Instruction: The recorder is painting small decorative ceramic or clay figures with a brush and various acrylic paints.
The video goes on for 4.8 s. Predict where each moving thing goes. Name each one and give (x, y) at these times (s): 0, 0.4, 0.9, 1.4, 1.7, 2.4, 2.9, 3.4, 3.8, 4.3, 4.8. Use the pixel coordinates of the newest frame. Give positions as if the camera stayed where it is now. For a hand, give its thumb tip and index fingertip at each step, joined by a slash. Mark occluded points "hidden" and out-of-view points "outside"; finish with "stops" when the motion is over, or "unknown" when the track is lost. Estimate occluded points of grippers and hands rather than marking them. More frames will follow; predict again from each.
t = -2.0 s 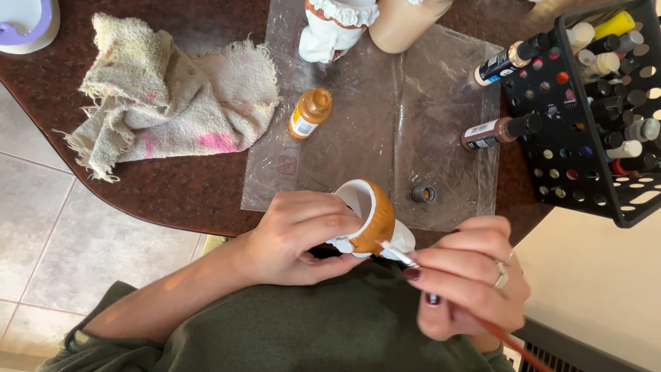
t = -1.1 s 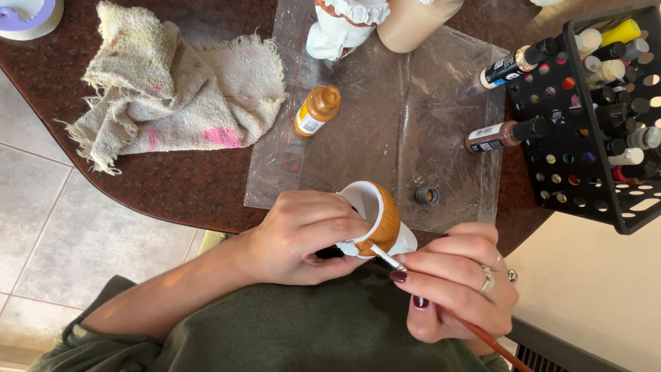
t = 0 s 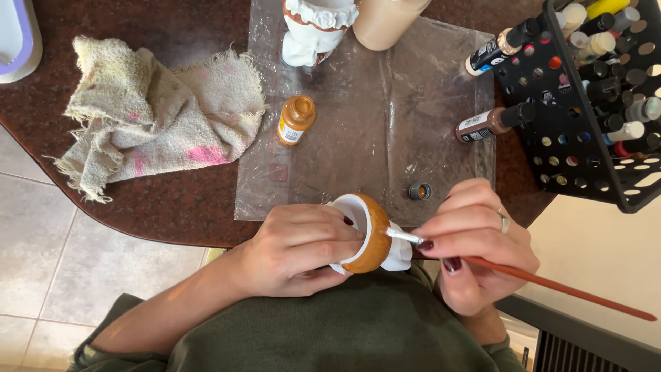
orange-handled paintbrush: (516, 273) (513, 276) (511, 260) (510, 246) (506, 229) (502, 217) (498, 214) (494, 208) (489, 199) (520, 221) (521, 246)
right hand: (442, 258)/(430, 246) (434, 265)/(424, 253) (436, 257)/(427, 248) (440, 252)/(429, 245) (439, 239)/(427, 228) (443, 227)/(426, 219) (442, 232)/(423, 229) (439, 224)/(422, 217) (433, 210)/(416, 205) (467, 225)/(448, 212) (445, 248)/(439, 236)

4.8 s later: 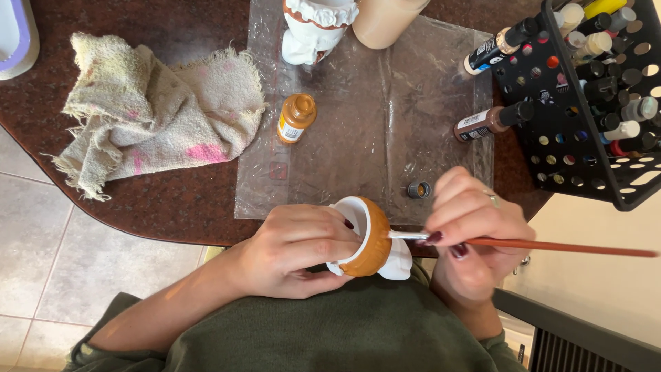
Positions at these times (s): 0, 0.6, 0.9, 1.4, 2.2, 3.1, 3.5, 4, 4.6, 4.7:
ceramic head-shaped pot with ochre hair: (370, 239) (369, 237) (368, 235) (369, 235) (370, 237) (363, 277) (363, 283) (365, 293) stops
orange-handled paintbrush: (521, 244) (518, 279) (510, 296) (465, 318) (455, 327) (527, 180) (520, 212) (521, 221) (517, 179) (518, 199)
left hand: (354, 275)/(354, 253) (352, 275)/(352, 251) (354, 275)/(356, 250) (355, 272)/(357, 248) (354, 274)/(355, 249) (327, 300)/(359, 243) (327, 307)/(364, 250) (330, 316)/(370, 261) (334, 318)/(372, 266) (334, 318)/(372, 266)
right hand: (446, 247)/(440, 235) (446, 264)/(441, 251) (440, 272)/(436, 261) (422, 290)/(422, 275) (418, 306)/(417, 295) (460, 226)/(446, 227) (448, 237)/(444, 234) (442, 247)/(440, 252) (435, 243)/(429, 246) (437, 252)/(430, 256)

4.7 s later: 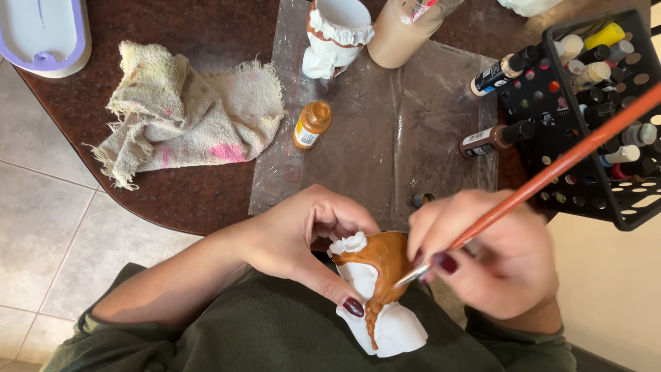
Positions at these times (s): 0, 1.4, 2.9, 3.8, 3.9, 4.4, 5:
ceramic head-shaped pot with ochre hair: (378, 285) (376, 235) (360, 209) stops
orange-handled paintbrush: (523, 194) (503, 311) (438, 300) (435, 299) (433, 299) (427, 298) (426, 298)
left hand: (348, 305)/(384, 260) (359, 275)/(367, 233) (354, 261)/(363, 224) (350, 262)/(364, 222) (349, 262)/(365, 222) (348, 263)/(364, 221) (358, 260)/(358, 224)
right hand: (447, 242)/(440, 246) (454, 275)/(453, 263) (415, 287)/(434, 278) (422, 284)/(437, 277) (418, 286)/(433, 279) (415, 284)/(432, 279) (410, 284)/(430, 279)

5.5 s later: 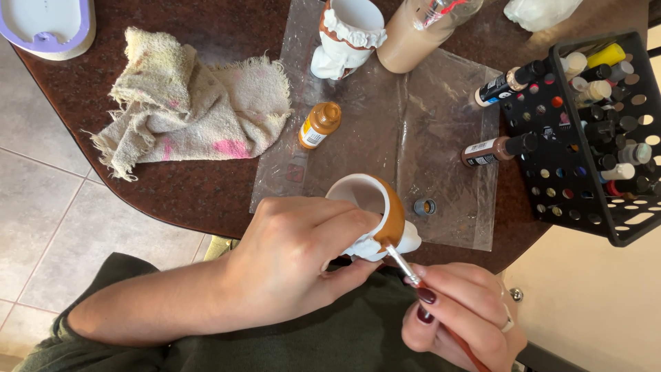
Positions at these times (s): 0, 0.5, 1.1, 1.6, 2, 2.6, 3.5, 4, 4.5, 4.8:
ceramic head-shaped pot with ochre hair: (374, 217) (374, 218) (386, 213) (388, 212) (387, 212) (387, 211) (389, 217) (392, 224) stops
orange-handled paintbrush: (436, 308) (486, 308) (510, 307) (518, 310) (534, 305) (516, 313) (534, 311) (546, 299) (556, 287) (554, 283)
left hand: (369, 264)/(373, 228) (373, 256)/(371, 223) (384, 253)/(377, 217) (385, 253)/(376, 217) (383, 252)/(375, 215) (376, 255)/(384, 218) (378, 259)/(386, 229) (379, 262)/(387, 234) stops
right hand: (421, 294)/(441, 290) (478, 292)/(493, 278) (449, 277)/(472, 265) (462, 275)/(480, 264) (489, 272)/(503, 265) (464, 268)/(475, 263) (466, 263)/(473, 256) (480, 266)/(485, 255) (492, 262)/(491, 252) (491, 257)/(492, 249)

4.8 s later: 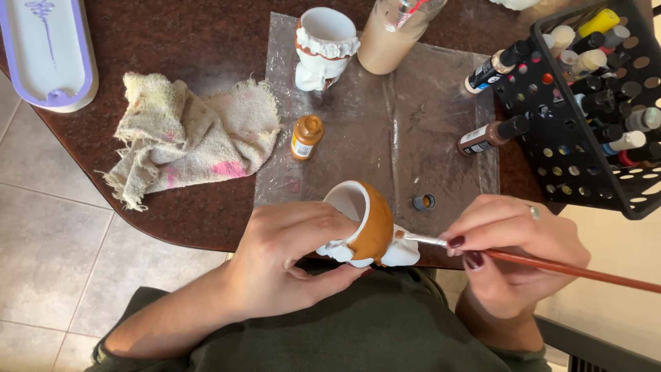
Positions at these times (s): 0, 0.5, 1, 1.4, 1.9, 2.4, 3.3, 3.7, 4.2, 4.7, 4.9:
ceramic head-shaped pot with ochre hair: (369, 225) (365, 230) (373, 243) (393, 288) (406, 271) (408, 231) (377, 226) (375, 221) (366, 222) stops
orange-handled paintbrush: (527, 261) (540, 272) (481, 210) (459, 244) (479, 254) (472, 225) (533, 225) (511, 222) (560, 245) (476, 300) (481, 295)
left hand: (359, 264)/(357, 236) (356, 268)/(353, 234) (354, 284)/(361, 237) (347, 318)/(379, 291) (331, 334)/(393, 276) (367, 281)/(451, 175) (364, 273)/(406, 189) (369, 272)/(399, 183) (370, 279)/(368, 153) (372, 280)/(368, 173) (371, 281)/(362, 172)
right hand: (463, 243)/(465, 235) (487, 250)/(490, 237) (417, 274)/(478, 172) (393, 321)/(450, 229) (403, 318)/(476, 240) (385, 273)/(474, 199) (482, 211)/(476, 205) (463, 203)/(457, 202) (511, 223)/(506, 218) (439, 266)/(446, 255) (444, 275)/(450, 260)

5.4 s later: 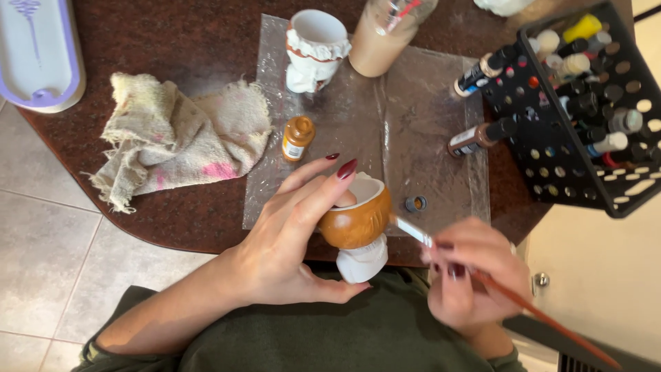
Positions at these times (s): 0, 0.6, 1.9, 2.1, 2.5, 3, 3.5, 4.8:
ceramic head-shaped pot with ochre hair: (356, 224) (363, 227) (362, 227) (357, 221) (355, 220) (357, 218) (355, 217) (342, 212)
orange-handled paintbrush: (501, 289) (506, 282) (511, 273) (494, 301) (481, 300) (466, 300) (452, 305) (426, 297)
left hand: (367, 282)/(346, 176) (363, 287)/(330, 187) (356, 288)/(309, 167) (359, 271)/(321, 200) (359, 268)/(339, 210) (357, 267)/(344, 216) (355, 261)/(349, 211) (355, 262)/(339, 152)
right hand: (451, 267)/(448, 247) (455, 252)/(450, 238) (470, 252)/(465, 237) (469, 277)/(476, 264) (455, 277)/(457, 272) (450, 283)/(454, 276) (434, 290)/(440, 283) (405, 277)/(407, 271)

